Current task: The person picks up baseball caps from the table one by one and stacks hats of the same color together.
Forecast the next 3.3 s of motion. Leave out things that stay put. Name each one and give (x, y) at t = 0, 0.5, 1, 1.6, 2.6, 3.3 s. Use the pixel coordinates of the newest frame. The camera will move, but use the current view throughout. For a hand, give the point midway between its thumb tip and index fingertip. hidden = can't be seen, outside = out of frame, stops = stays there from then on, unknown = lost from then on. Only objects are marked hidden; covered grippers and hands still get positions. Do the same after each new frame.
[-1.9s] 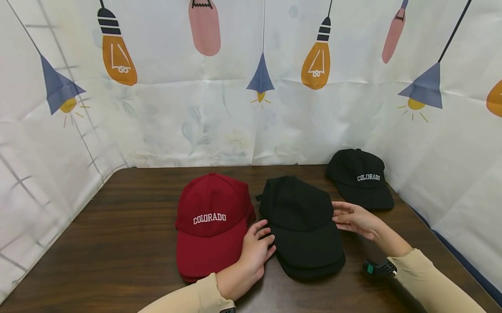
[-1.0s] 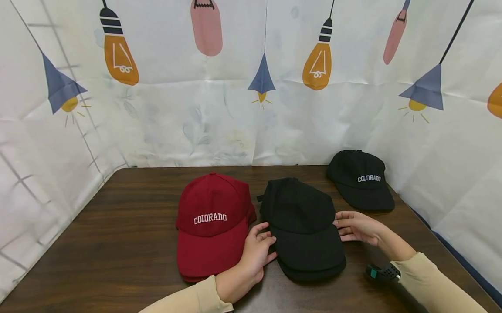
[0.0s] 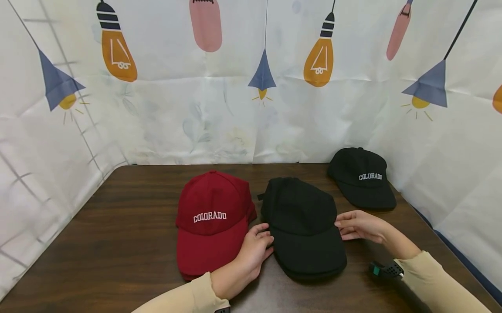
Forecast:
plain black baseball cap: (304, 225) (295, 207) stops
left hand: (264, 233) (256, 234) (264, 195) (311, 179) (360, 185) (352, 199)
right hand: (330, 227) (345, 213) (362, 200) (377, 185) (398, 189) (394, 193)

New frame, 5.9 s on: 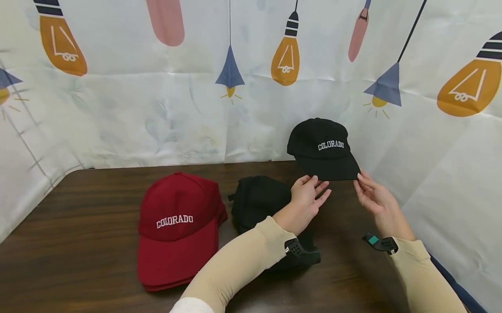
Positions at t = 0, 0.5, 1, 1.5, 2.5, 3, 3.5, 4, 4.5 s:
black COLORADO baseball cap: (322, 149) (311, 144) (301, 143) (285, 145) (260, 164) (261, 175) (264, 181) (263, 186) (265, 191)
left hand: (309, 176) (296, 175) (286, 174) (267, 181) (244, 204) (241, 212) (243, 219) (245, 224) (243, 228)
right hand: (355, 172) (343, 169) (334, 169) (317, 173) (294, 187) (292, 195) (296, 198) (296, 202) (298, 207)

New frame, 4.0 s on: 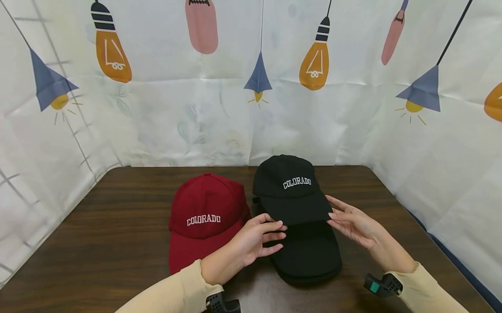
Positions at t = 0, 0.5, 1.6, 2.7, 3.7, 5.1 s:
black COLORADO baseball cap: (291, 189) (293, 194) (295, 198) (297, 210) (296, 213) hidden
left hand: (272, 225) (270, 229) (271, 232) (268, 240) (263, 239) unknown

